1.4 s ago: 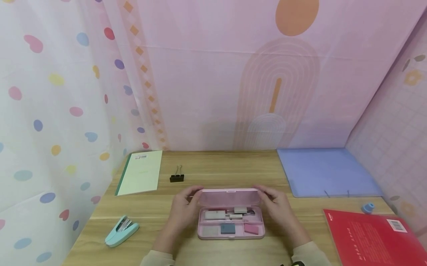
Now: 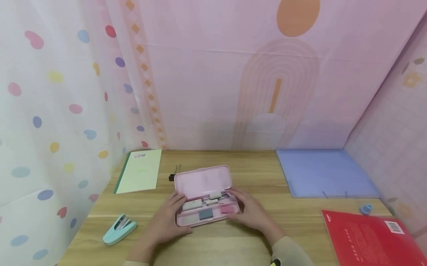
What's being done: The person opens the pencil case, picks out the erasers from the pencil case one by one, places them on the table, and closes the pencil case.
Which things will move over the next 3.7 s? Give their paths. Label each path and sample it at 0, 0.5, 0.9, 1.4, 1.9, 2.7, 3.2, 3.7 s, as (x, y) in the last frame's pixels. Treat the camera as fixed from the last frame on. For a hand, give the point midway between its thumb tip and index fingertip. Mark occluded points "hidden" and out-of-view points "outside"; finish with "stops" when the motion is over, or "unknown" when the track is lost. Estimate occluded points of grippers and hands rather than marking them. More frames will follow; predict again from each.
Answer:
pink eraser: (228, 209) (228, 209) (224, 211) (224, 212) (224, 212) (256, 204) (246, 185) (246, 185)
right hand: (218, 200) (215, 203) (218, 209) (216, 211) (214, 210) (242, 202) (233, 184) (212, 194)

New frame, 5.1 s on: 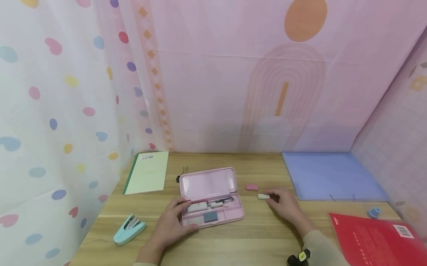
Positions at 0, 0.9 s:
right hand: (255, 195) (209, 202)

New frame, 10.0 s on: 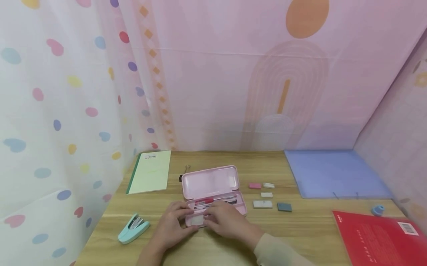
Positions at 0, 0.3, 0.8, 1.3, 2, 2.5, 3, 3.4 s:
gray eraser: (197, 220) (197, 220) (197, 220) (213, 211) (274, 221) stops
left hand: (187, 219) (187, 219) (187, 219) (188, 220) (188, 219) (188, 218) (174, 179) (177, 181)
right hand: (195, 217) (192, 218) (192, 218) (209, 208) (263, 220) (264, 214) (236, 179) (226, 174)

